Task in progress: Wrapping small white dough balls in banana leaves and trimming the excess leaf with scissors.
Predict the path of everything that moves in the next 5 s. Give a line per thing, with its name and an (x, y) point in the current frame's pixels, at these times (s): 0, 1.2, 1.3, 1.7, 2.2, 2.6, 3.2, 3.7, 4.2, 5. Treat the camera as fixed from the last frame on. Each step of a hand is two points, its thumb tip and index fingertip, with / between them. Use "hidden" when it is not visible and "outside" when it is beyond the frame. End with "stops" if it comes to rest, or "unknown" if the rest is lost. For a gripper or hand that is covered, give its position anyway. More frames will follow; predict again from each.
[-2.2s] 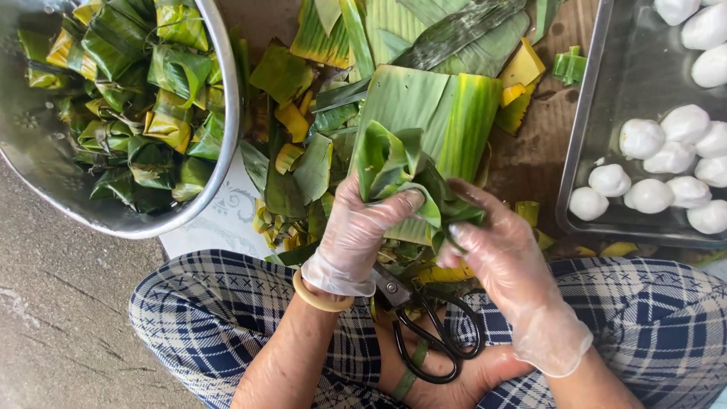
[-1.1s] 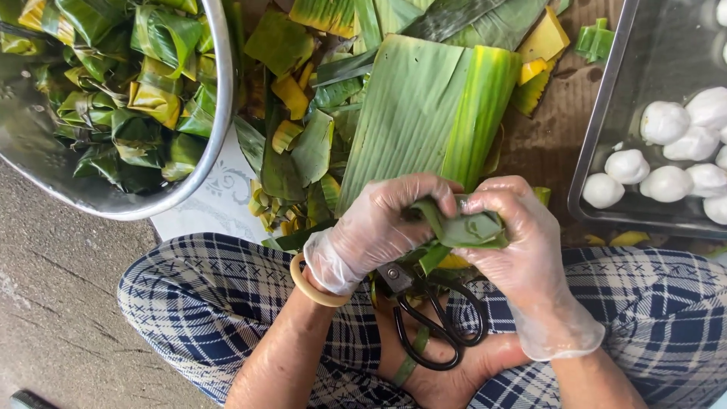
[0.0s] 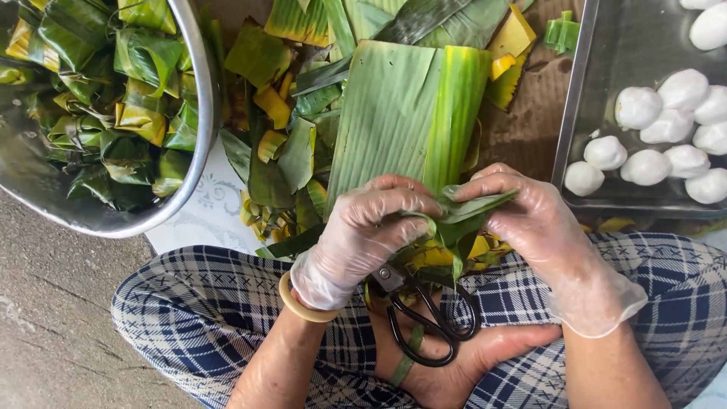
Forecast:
small banana leaf parcel: (452, 216) (422, 212) (418, 213) (420, 187) (405, 186) (380, 168) (408, 196) (406, 163) (412, 162) (347, 276)
large green banana leaf sheet: (409, 119) (409, 119) (409, 119) (409, 119) (409, 119) (409, 119) (409, 119) (431, 109) (416, 125) (378, 235)
torn green leaf strip: hidden hidden hidden hidden hidden (444, 160) (380, 316) stops
left hand: (430, 234)/(437, 215) (421, 214)/(428, 194) (420, 208)/(425, 191) (412, 200)/(403, 164) (407, 200)/(395, 155) (372, 179)/(369, 147) (399, 222)/(401, 192) (371, 149)/(359, 136) (388, 179)/(370, 152) (352, 323)/(345, 268)
right hand: (474, 221)/(462, 201) (427, 261)/(431, 206) (433, 247)/(428, 196) (421, 217)/(431, 191) (409, 213)/(428, 164) (463, 186)/(475, 176) (425, 232)/(433, 177) (415, 170)/(426, 165) (413, 185)/(419, 169) (386, 330)/(375, 275)

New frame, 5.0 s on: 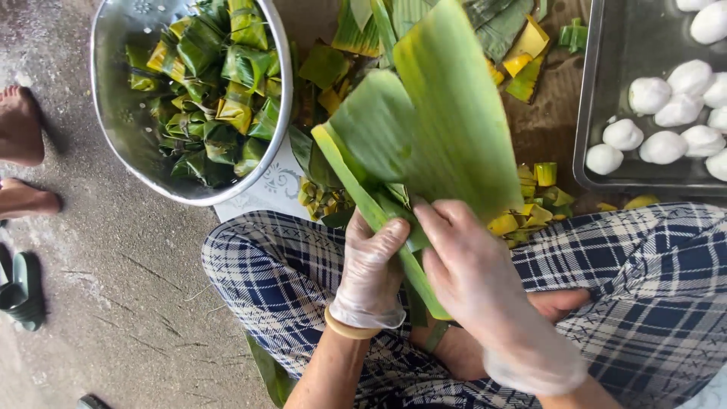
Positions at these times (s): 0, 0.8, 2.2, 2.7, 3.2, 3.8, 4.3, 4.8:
large green banana leaf sheet: (426, 136) (388, 225) (346, 226) (333, 208) (321, 213) (318, 211) (344, 216) (339, 247)
left hand: (403, 231)/(396, 199) (386, 238)/(377, 218) (375, 228)/(372, 199) (379, 223)/(370, 179) (359, 202)/(356, 185) (360, 207)/(354, 184) (379, 216)/(377, 196) (392, 248)/(418, 224)
right hand: (429, 257)/(420, 203) (471, 300)/(498, 194) (432, 275)/(410, 240) (442, 264)/(429, 227) (427, 266)/(423, 234) (433, 269)/(424, 246) (432, 266)/(422, 241) (434, 268)/(426, 215)

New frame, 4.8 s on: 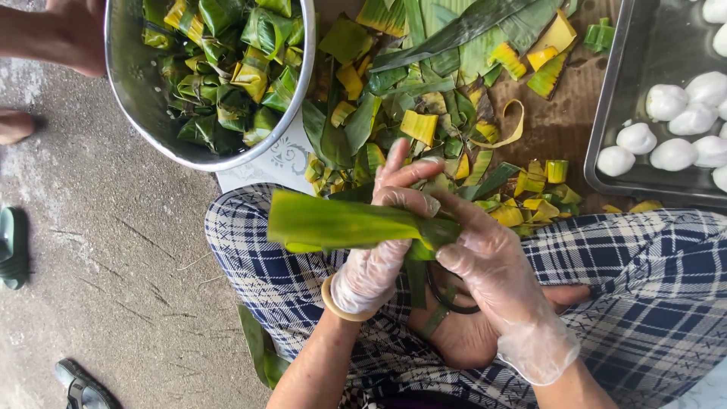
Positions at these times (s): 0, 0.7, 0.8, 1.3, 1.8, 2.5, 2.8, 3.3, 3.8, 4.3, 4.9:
small banana leaf parcel: hidden hidden hidden (444, 205) (450, 187) (429, 163) (436, 148) (451, 137) (448, 134) (440, 136) (385, 110)
large green banana leaf sheet: (358, 224) (489, 205) (481, 202) (444, 205) (450, 187) (429, 163) (436, 148) (451, 137) (448, 134) (440, 136) (390, 105)
black scissors: (448, 290) (448, 290) (448, 290) (448, 290) (448, 290) (448, 290) (448, 290) (448, 290) (448, 290) (448, 290) (474, 284)
left hand: (414, 229)/(435, 211) (448, 251)/(440, 206) (444, 257)/(440, 220) (460, 228)/(447, 201) (456, 209)/(462, 183) (428, 131)/(446, 97) (418, 114)/(448, 104) (440, 144)/(441, 118) (448, 147)/(453, 107) (433, 129)/(445, 105) (357, 119)/(372, 89)
right hand: (443, 257)/(437, 205) (440, 250)/(476, 187) (492, 204)/(513, 173) (463, 196)/(451, 196) (484, 188)/(462, 180) (450, 153)/(448, 122) (430, 181)/(447, 118) (465, 149)/(482, 102) (464, 154)/(477, 110) (455, 147)/(492, 86) (484, 309)/(491, 265)

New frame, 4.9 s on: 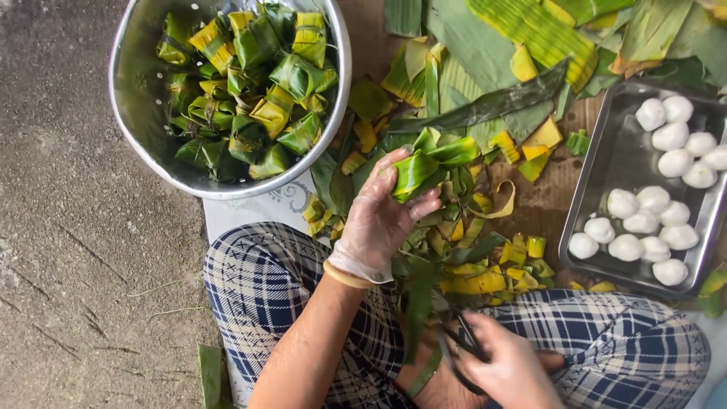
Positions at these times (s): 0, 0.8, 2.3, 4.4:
small banana leaf parcel: (418, 174) (425, 198) (467, 208) (451, 199)
large green banana leaf sheet: (423, 170) (432, 196) hidden hidden
black scissors: (457, 335) (486, 274) (456, 250) (456, 250)
long dark leaf strip: (486, 108) (486, 108) (486, 108) (392, 185)
left hand: (393, 178)/(406, 153) (410, 193)/(422, 182) (464, 178)/(480, 156) (443, 183)/(444, 177)
right hand: (463, 360)/(470, 318) (483, 299)/(479, 274) (488, 219)/(491, 199) (484, 208)/(475, 165)

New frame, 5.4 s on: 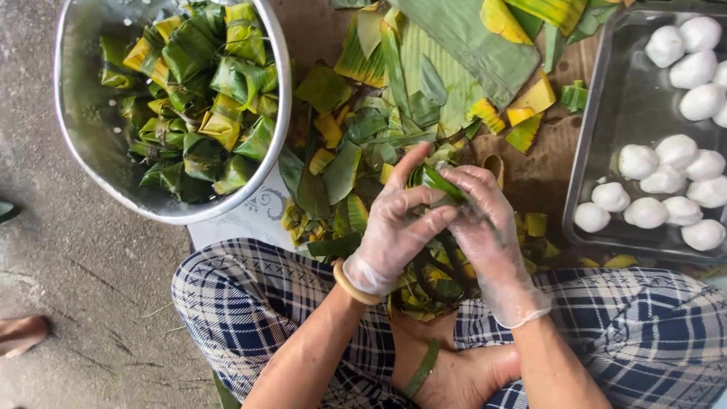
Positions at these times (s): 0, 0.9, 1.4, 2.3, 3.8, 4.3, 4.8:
small banana leaf parcel: (441, 187) (469, 219) (461, 197) (448, 196) (422, 187) (109, 91) (178, 18)
long dark leaf strip: (477, 210) (528, 173) (533, 185) (458, 175) hidden hidden hidden
left hand: (450, 212)/(450, 200) (442, 230)/(483, 205) (445, 225)/(441, 148) (428, 181)/(425, 174) (418, 230)/(395, 172) (102, 121)/(36, 94) (161, 50)/(116, 13)
right hand: (437, 208)/(446, 171) (491, 199)/(486, 192) (488, 206)/(491, 186) (460, 207)/(461, 199) (471, 240)/(480, 192) (548, 222)/(551, 184) unknown

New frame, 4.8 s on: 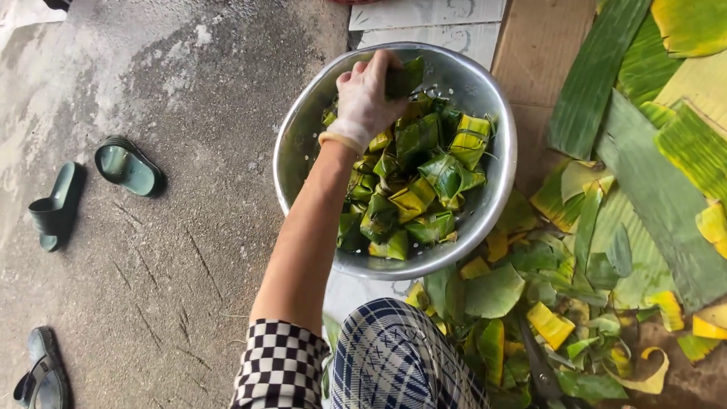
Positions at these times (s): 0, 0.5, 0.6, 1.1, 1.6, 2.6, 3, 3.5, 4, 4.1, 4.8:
small banana leaf parcel: (402, 77) (450, 57) stops
metal colander of wrapped parcels: (394, 161) (379, 146) (381, 146) (450, 140) (437, 134) stops
pale yellow-green banana leaf piece: (695, 85) (695, 85) (695, 85) (695, 85) (695, 85) (695, 85) (695, 85) (695, 85) outside (693, 179) (619, 331)
left hand: (399, 103)/(395, 69) (287, 151)/(278, 123) (289, 163)/(283, 137) (346, 158)/(341, 127) (416, 165)/(427, 110) (637, 155)/(622, 123) (610, 182)/(597, 147) (643, 164)/(600, 105) (669, 188)/(678, 166) (639, 260)/(669, 231) (550, 290)/(552, 251)

